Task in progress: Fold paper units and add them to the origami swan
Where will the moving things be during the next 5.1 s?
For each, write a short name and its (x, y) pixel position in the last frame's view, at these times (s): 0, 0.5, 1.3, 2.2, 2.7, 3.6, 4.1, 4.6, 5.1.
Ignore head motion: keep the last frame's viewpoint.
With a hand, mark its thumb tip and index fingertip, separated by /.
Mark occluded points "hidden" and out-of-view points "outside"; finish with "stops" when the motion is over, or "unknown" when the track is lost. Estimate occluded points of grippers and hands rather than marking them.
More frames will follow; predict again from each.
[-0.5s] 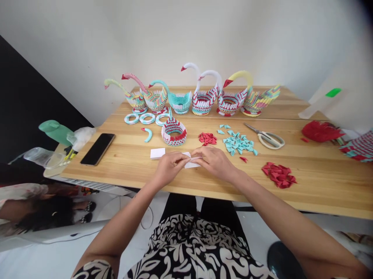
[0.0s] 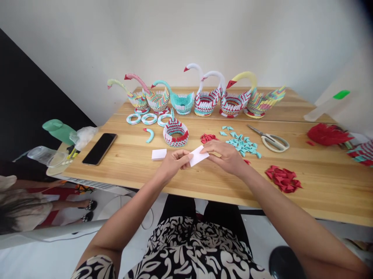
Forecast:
small white paper slip: (198, 156) (200, 146) (203, 145) (200, 147) (200, 148) (199, 149) stops
left hand: (196, 154)/(192, 159) (200, 146)/(195, 153) (170, 116)/(167, 112) (169, 122)/(167, 118) (168, 122)/(166, 119) (168, 121)/(167, 118) (171, 123)/(170, 122) (170, 122)/(169, 126) unknown
right hand: (204, 153)/(200, 153) (206, 146)/(205, 148) (207, 144)/(205, 140) (204, 146)/(202, 143) (204, 146)/(201, 144) (202, 147)/(201, 145) stops

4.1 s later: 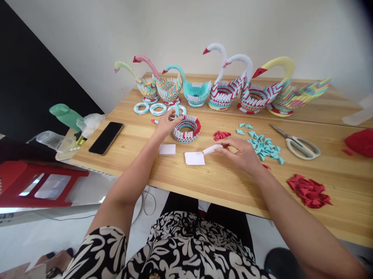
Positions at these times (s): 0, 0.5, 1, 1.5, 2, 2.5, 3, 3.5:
unfinished striped origami swan body: (186, 128) (186, 129) (187, 128) (188, 126) (180, 106) (171, 101) (169, 102) (168, 102)

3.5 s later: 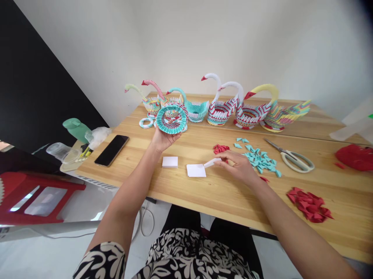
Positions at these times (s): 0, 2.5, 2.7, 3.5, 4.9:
unfinished striped origami swan body: (172, 119) (190, 134) stops
small white paper slip: (212, 163) (213, 163) (215, 161) (224, 152) (219, 153)

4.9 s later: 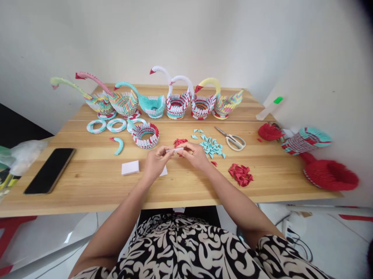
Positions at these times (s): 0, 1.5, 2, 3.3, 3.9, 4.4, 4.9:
small white paper slip: (174, 150) (171, 146) (174, 150) (170, 144) stops
left hand: (174, 151)/(173, 153) (168, 145)/(166, 153) (172, 149)/(169, 158) (171, 148)/(168, 147) (167, 145)/(168, 149) (171, 147)/(169, 152) (170, 148)/(169, 153)
right hand: (177, 150)/(176, 149) (177, 150)/(182, 156) (180, 150)/(176, 149) (174, 144)/(175, 144) (173, 146)/(175, 149) (174, 146)/(176, 149) (173, 147)/(173, 141)

